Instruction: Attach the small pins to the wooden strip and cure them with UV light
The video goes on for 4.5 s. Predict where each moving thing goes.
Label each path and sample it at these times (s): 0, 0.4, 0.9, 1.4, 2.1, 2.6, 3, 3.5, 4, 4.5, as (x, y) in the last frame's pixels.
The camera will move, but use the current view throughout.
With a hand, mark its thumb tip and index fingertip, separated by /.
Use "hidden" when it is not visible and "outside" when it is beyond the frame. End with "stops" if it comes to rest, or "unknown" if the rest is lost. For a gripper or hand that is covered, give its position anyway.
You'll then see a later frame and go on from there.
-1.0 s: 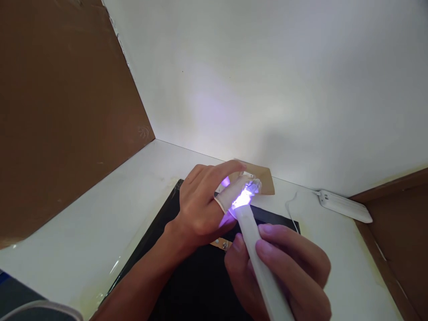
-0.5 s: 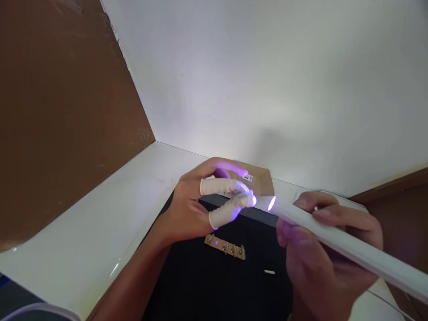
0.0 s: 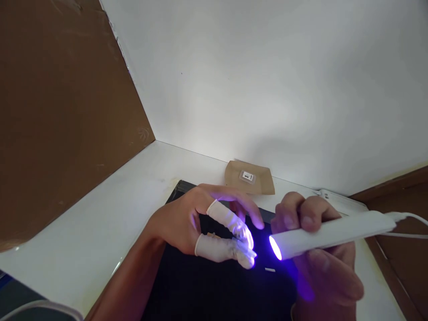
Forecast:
white UV light pen: (331, 234) (314, 237) (318, 239) (312, 264) (302, 268) (300, 269) stops
small clear nail-tip pin: (246, 250) (242, 282) (239, 254) (225, 229) (222, 241) (223, 241) (224, 243) (221, 242) stops
left hand: (244, 262)/(245, 255) (232, 316)/(246, 292) (235, 266)/(246, 267) (226, 227)/(227, 227) (217, 238)/(220, 239) (216, 238)/(219, 238) (217, 238)/(221, 233) (216, 247)/(219, 228) (218, 249)/(222, 236) (219, 241)/(223, 238)
right hand: (308, 248)/(305, 232) (290, 260)/(293, 238) (294, 254)/(298, 240) (286, 260)/(292, 254) (276, 260)/(282, 258) (275, 261)/(280, 259) stops

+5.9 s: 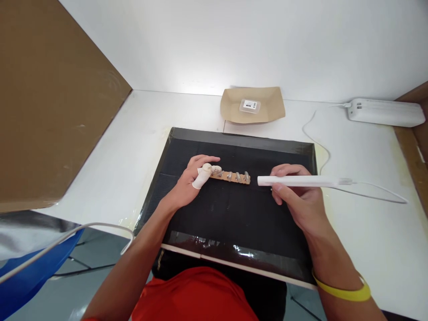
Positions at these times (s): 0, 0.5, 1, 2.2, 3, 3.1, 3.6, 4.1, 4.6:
white UV light pen: (300, 181) (298, 182) (302, 183) (299, 185) (299, 186) (298, 186) (297, 186) (294, 185) (293, 186)
left hand: (210, 167)/(221, 170) (210, 164)/(219, 162) (216, 171)/(222, 170) (213, 178)/(213, 165) (210, 174)/(212, 170) (209, 173)/(212, 171) (212, 179)/(212, 167) (213, 183)/(212, 168) (212, 177)/(211, 178)
right hand: (272, 182)/(278, 178) (271, 182)/(278, 178) (272, 184)/(279, 179) (270, 186)/(276, 181) (269, 187)/(275, 182) (269, 187)/(275, 182) (268, 187)/(274, 182) (266, 189)/(271, 184) (265, 188)/(270, 183)

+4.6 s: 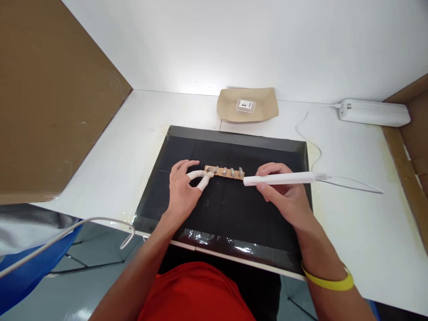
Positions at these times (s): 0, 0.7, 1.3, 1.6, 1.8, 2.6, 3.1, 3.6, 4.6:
small clear nail-tip pin: (208, 171) (203, 171) (207, 167) (206, 167) (200, 177) (200, 177) (198, 178) (198, 186) (200, 183)
left hand: (207, 173)/(207, 174) (198, 175)/(200, 176) (200, 169)/(202, 171) (202, 171)/(203, 172) (206, 175)/(204, 166) (206, 176)/(194, 175) (200, 174)/(195, 178) (191, 185)/(201, 181) (200, 187)/(199, 179)

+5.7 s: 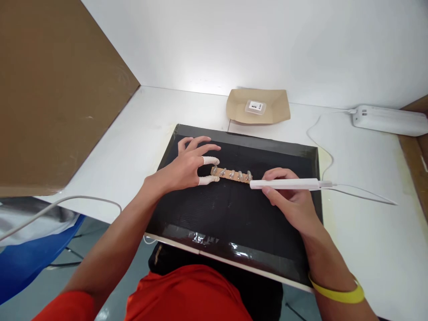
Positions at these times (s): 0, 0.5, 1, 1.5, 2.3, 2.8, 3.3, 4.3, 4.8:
white UV light pen: (287, 185) (287, 184) (288, 185) (288, 184) (304, 176) (304, 180) (296, 181) (302, 180) (292, 181)
left hand: (216, 176)/(217, 166) (215, 177)/(218, 164) (214, 176)/(219, 165) (214, 181)/(220, 157) (216, 188)/(213, 167) (214, 191)/(217, 153) (200, 120)/(213, 122) (217, 122)/(224, 126) (224, 126)/(227, 129)
right hand: (262, 185)/(266, 182) (262, 185)/(267, 181) (262, 185)/(267, 181) (263, 185)/(268, 181) (281, 178)/(293, 169) (278, 183)/(286, 173) (272, 183)/(283, 176) (276, 184)/(286, 177) (269, 184)/(281, 179)

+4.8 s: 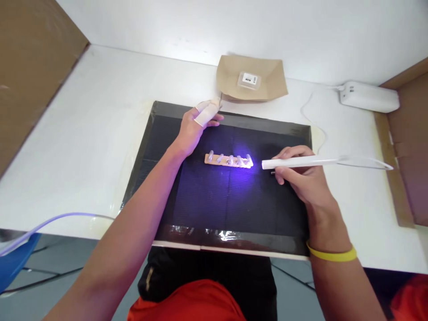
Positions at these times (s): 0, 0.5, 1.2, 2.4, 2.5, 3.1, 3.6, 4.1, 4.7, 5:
white UV light pen: (299, 161) (308, 159) (306, 159) (296, 157) (301, 156) (305, 165) (278, 204) (270, 204) stops
right hand: (274, 167)/(285, 160) (278, 163)/(290, 156) (281, 163)/(292, 155) (281, 163)/(284, 156) (282, 161)/(287, 155) (278, 165)/(286, 156) (261, 192)/(265, 188) (256, 193)/(260, 189) stops

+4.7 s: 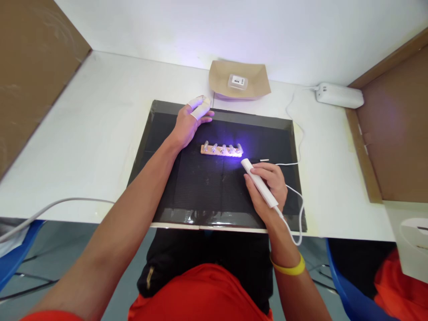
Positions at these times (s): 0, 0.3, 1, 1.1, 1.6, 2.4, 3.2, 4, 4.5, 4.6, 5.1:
white UV light pen: (259, 183) (260, 183) (259, 184) (259, 185) (271, 179) (268, 107) (239, 107) (236, 110) (239, 110) (239, 110) (231, 111)
right hand: (247, 176)/(249, 171) (248, 175)/(250, 171) (247, 177)/(247, 172) (246, 177)/(247, 173) (254, 172)/(265, 168) (251, 126)/(260, 118) (228, 127)/(240, 121) (228, 129)/(239, 125) (230, 129)/(241, 121) (231, 129)/(241, 121) (223, 127)/(234, 123)

